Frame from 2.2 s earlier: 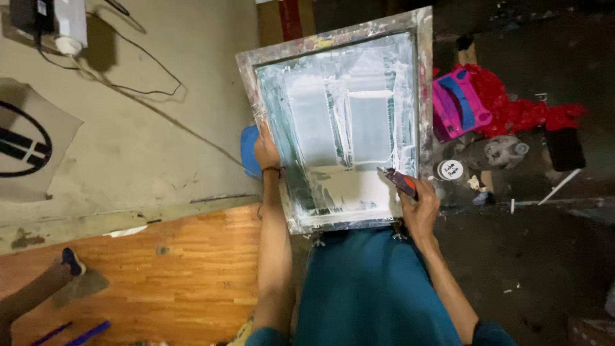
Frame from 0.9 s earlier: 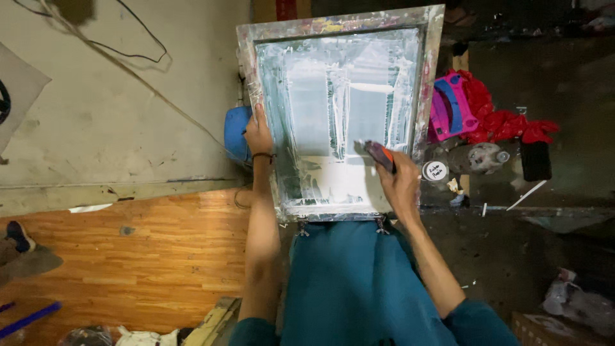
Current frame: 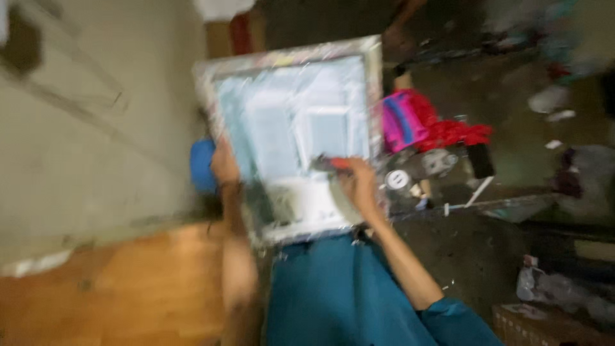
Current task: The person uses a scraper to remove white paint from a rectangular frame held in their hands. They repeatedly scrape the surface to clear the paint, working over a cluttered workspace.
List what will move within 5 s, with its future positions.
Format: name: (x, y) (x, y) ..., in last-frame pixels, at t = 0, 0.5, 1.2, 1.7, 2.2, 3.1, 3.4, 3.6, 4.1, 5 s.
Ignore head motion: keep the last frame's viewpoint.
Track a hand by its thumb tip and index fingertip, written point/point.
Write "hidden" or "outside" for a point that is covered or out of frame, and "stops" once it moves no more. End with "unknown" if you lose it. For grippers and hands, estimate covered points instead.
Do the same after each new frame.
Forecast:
red-handled squeegee scraper: (336, 165) (322, 106) (335, 187) (349, 105) (342, 179) (345, 177) (343, 178) (340, 180) (338, 181) (341, 203)
left hand: (223, 139)/(225, 137) (224, 134)/(233, 144) (225, 135)/(234, 142) (222, 138)/(234, 141) (221, 130)/(233, 145) (226, 135)/(234, 142) (225, 134)/(235, 143) (225, 135)/(234, 139) (227, 131)/(234, 136) (221, 132)/(233, 148)
right hand: (339, 174)/(335, 161) (319, 110)/(307, 102) (329, 189)/(320, 184) (348, 110)/(338, 100) (336, 180)/(328, 174) (347, 188)/(345, 172) (345, 188)/(343, 172) (340, 189)/(342, 176) (341, 191)/(337, 171) (340, 210)/(342, 193)

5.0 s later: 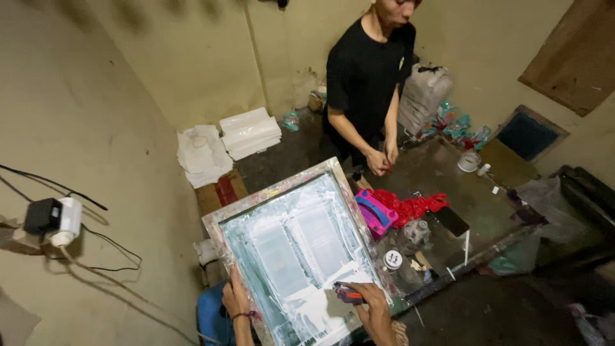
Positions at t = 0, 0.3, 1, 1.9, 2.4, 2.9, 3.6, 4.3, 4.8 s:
red-handled squeegee scraper: (352, 294) (353, 291) (352, 296) (330, 319) (299, 305) (334, 288) (316, 223) (348, 292) (346, 293)
left hand: (232, 267)/(243, 282) (233, 265)/(239, 276) (231, 272)/(237, 273) (233, 269)/(237, 271) (233, 269)/(237, 271) (234, 269)/(241, 273) (236, 275)/(236, 270) stops
right hand: (354, 302)/(349, 284) (358, 302)/(351, 282) (352, 301)/(350, 290) (324, 323)/(317, 322) (294, 308)/(287, 306) (337, 295)/(325, 284) (319, 231)/(311, 226) (353, 301)/(345, 287) (354, 305)/(345, 287)

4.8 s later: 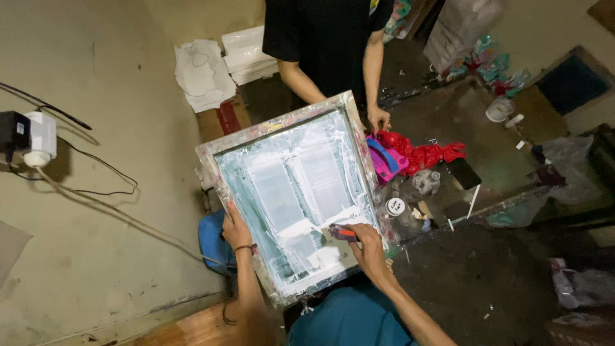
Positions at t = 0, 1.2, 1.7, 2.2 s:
red-handled squeegee scraper: (345, 233) (350, 216) (323, 164) (336, 211)
left hand: (228, 205)/(231, 202) (231, 204)/(239, 206) (238, 195)/(249, 207) (244, 203)/(250, 215)
right hand: (352, 244)/(345, 228) (353, 224)/(348, 211) (318, 165)/(310, 164) (332, 213)/(328, 214)

